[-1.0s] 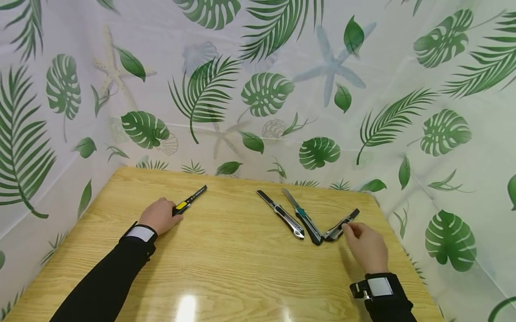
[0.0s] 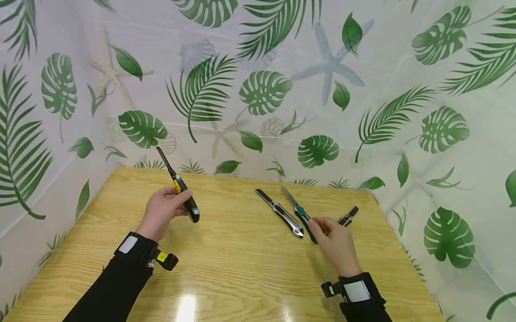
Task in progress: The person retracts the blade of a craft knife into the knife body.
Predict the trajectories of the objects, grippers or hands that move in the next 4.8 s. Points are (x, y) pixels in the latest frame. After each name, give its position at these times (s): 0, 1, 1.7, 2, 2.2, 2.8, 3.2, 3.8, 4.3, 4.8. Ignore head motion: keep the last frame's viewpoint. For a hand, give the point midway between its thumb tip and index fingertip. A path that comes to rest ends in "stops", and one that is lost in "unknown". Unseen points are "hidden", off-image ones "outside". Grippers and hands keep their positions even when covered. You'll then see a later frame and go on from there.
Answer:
black craft knife with yellow slider: (182, 191) (222, 216) (234, 237) (236, 240) (239, 242) (244, 247) (244, 245) (245, 245) stops
left hand: (201, 189) (239, 210) (251, 228) (251, 233) (250, 231) (245, 221) (245, 220) (248, 221) (249, 223) (253, 226)
right hand: (313, 216) (275, 222) (253, 239) (253, 243) (254, 243) (259, 245) (259, 241) (253, 233) (252, 235) (253, 240)

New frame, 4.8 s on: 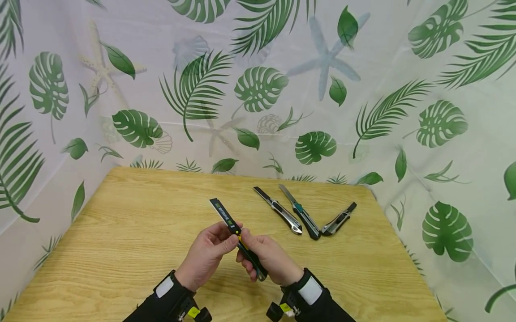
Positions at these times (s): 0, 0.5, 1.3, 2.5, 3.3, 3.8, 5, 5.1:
black craft knife with yellow slider: (244, 248) (244, 249) (243, 249) (243, 250) (242, 251) (241, 251) (235, 245) (237, 238)
left hand: (250, 224) (250, 225) (248, 224) (248, 226) (244, 223) (242, 221) (238, 215) (238, 216)
right hand: (251, 238) (250, 240) (249, 240) (249, 243) (246, 244) (245, 245) (241, 236) (245, 229)

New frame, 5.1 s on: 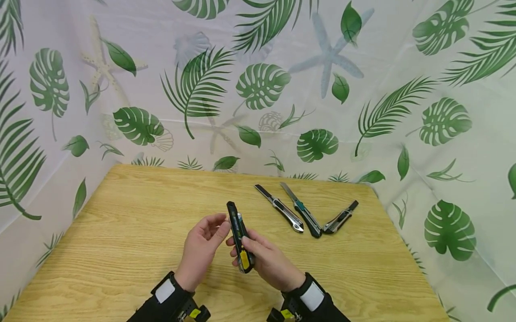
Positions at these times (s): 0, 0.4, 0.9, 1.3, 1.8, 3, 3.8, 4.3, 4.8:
black craft knife with yellow slider: (239, 236) (244, 230) (241, 233) (240, 234) (238, 230) (167, 198) (175, 199) (176, 199) (172, 204)
left hand: (240, 214) (252, 227) (254, 233) (253, 233) (251, 229) (184, 203) (192, 206) (193, 206) (200, 195)
right hand: (246, 227) (253, 217) (250, 219) (249, 220) (250, 221) (253, 235) (255, 237) (254, 238) (259, 232)

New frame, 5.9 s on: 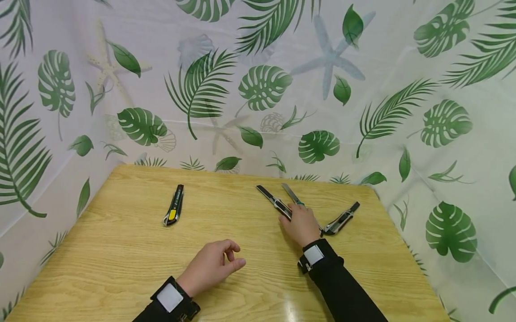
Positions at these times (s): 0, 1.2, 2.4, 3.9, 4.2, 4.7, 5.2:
silver and black craft knife: (282, 209) (282, 207) (242, 226) (240, 237) (241, 239) (243, 243) (244, 247)
left hand: (252, 248) (252, 249) (239, 204) (239, 210) (240, 212) (244, 218) (247, 221)
right hand: (290, 207) (290, 206) (252, 223) (248, 228) (248, 229) (247, 231) (247, 235)

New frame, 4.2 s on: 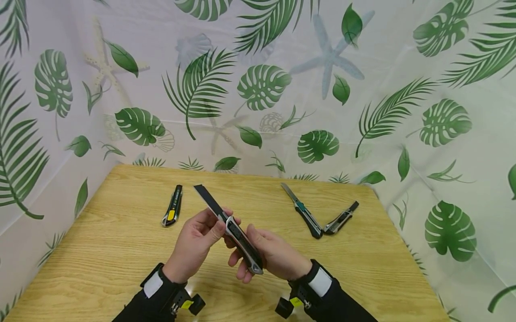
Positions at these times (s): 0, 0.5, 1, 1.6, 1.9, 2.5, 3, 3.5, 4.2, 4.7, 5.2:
left hand: (239, 213) (243, 218) (246, 221) (246, 221) (245, 221) (240, 214) (237, 212) (236, 211) (237, 209) (237, 208) (240, 218)
right hand: (248, 230) (247, 231) (246, 236) (247, 237) (246, 237) (245, 238) (243, 240) (244, 247) (241, 246) (241, 243) (247, 228)

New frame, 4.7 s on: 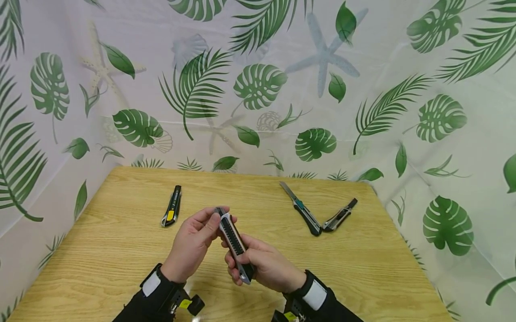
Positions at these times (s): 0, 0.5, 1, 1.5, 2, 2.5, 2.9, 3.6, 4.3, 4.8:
silver and black craft knife: (233, 245) (240, 233) (242, 229) (239, 231) (234, 228) (220, 198) (212, 189) (207, 194) (204, 203) (204, 203)
left hand: (235, 207) (238, 216) (250, 227) (252, 231) (248, 230) (235, 208) (225, 199) (220, 203) (240, 222) (249, 244)
right hand: (239, 242) (245, 226) (251, 220) (249, 221) (248, 218) (248, 224) (246, 232) (247, 234) (263, 219) (308, 198)

